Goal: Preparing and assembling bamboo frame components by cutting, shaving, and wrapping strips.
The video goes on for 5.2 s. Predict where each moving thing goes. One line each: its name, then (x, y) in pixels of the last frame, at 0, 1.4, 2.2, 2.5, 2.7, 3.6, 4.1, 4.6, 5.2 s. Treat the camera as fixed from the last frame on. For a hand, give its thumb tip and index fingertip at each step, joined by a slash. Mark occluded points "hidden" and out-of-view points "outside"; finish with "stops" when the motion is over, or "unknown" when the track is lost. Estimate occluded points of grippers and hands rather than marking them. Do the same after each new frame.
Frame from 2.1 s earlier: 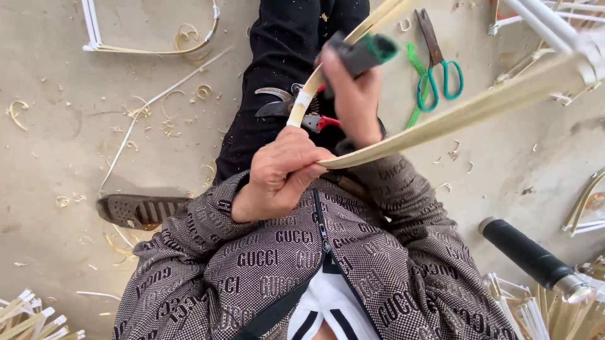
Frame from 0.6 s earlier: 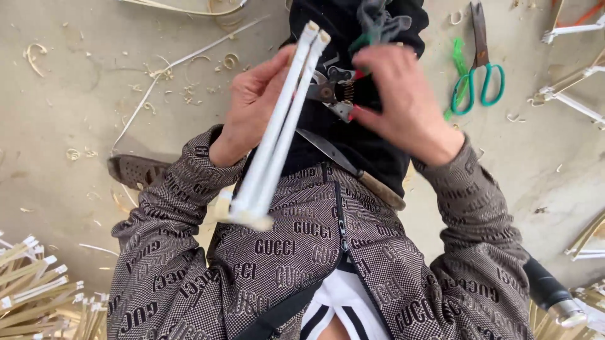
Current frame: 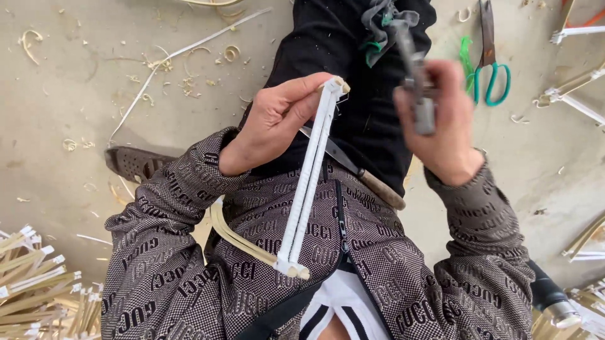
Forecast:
curved bamboo frame with white wrapped crossbar: (298, 194) (296, 188) (326, 195) (315, 194) (326, 200) (301, 197) (307, 167) hidden hidden
curved bamboo frame with white wrapped crossbar: (213, 3) (213, 3) (213, 3) (213, 3) (213, 3) (213, 3) hidden hidden (196, 1)
red-handled pruning shears: (418, 85) (373, 79) (389, 80) (533, 118) (380, 123) (349, 114) (352, 103) (344, 105) (344, 105)
grey cloth glove with green cuff: (386, 26) (386, 26) (386, 26) (386, 26) (386, 26) (386, 26) (386, 26) (386, 26) (361, 27)
left hand: (318, 100)/(335, 80) (316, 97)/(333, 82) (342, 114)/(360, 81) (336, 110)/(351, 93) (340, 111)/(354, 96) (314, 116)/(328, 96) (176, 1)/(192, 12) outside outside
right hand: (401, 93)/(426, 69) (365, 94)/(380, 88) (347, 116)/(358, 70) (445, 109)/(494, 76) (387, 135)/(399, 89) (356, 122)/(361, 95) (344, 165)/(352, 87) (521, 79)/(519, 67) (365, 49)/(372, 6)

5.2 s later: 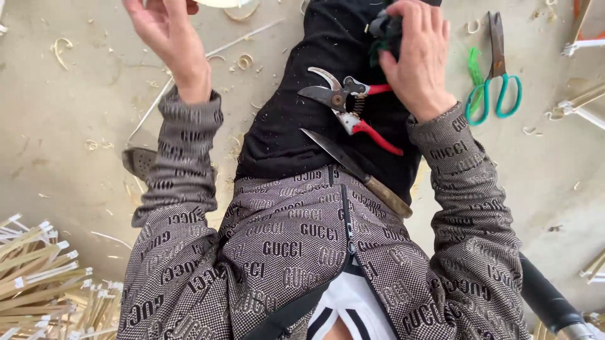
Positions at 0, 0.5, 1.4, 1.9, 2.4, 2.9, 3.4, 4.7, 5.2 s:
curved bamboo frame with white wrapped crossbar: (222, 3) (334, 60) (385, 95) (387, 119) (377, 82) (349, 128) (278, 37) (410, 205) (366, 93)
grey cloth glove with green cuff: (386, 33) (416, 46) (388, 30) (414, 60) (414, 54) (387, 34) (421, 83) (417, 39) (426, 47)
left hand: outside (313, 104)/(299, 44) (355, 116)/(366, 79) (352, 118)/(366, 90) (341, 126)/(352, 111) (346, 77)/(370, 83) (257, 36)/(289, 49) (392, 179)/(384, 152) (332, 119)/(326, 73)
right hand: (385, 55)/(394, 13) (407, 61)/(434, 15) (387, 47)/(402, 38) (372, 66)/(388, 62) (379, 65)/(387, 46) (400, 40)/(404, 29) (399, 84)/(389, 63) (382, 32)/(396, 25) (381, 32)/(391, 16)

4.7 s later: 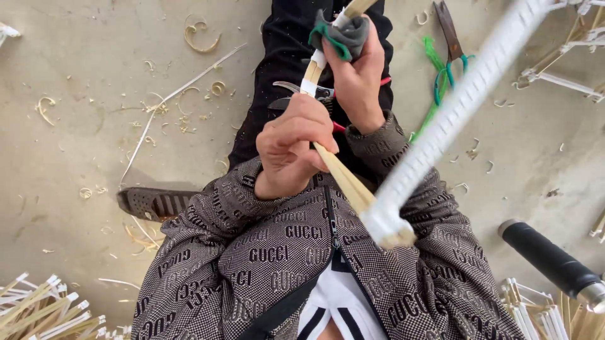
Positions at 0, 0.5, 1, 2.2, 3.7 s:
curved bamboo frame with white wrapped crossbar: (352, 184) (294, 91) (357, 77) (356, 89) (328, 89)
grey cloth glove with green cuff: (340, 36) (355, 42) (332, 34) hidden (319, 63)
left hand: (333, 164)/(332, 142) (276, 121)/(269, 82) (302, 132)/(329, 85) (325, 159)/(329, 164) (310, 123)/(320, 107)
right hand: (325, 37)/(336, 29) (328, 38)/(332, 21) (346, 54)/(350, 39) (397, 17)/(403, 20) (320, 71)/(318, 63)

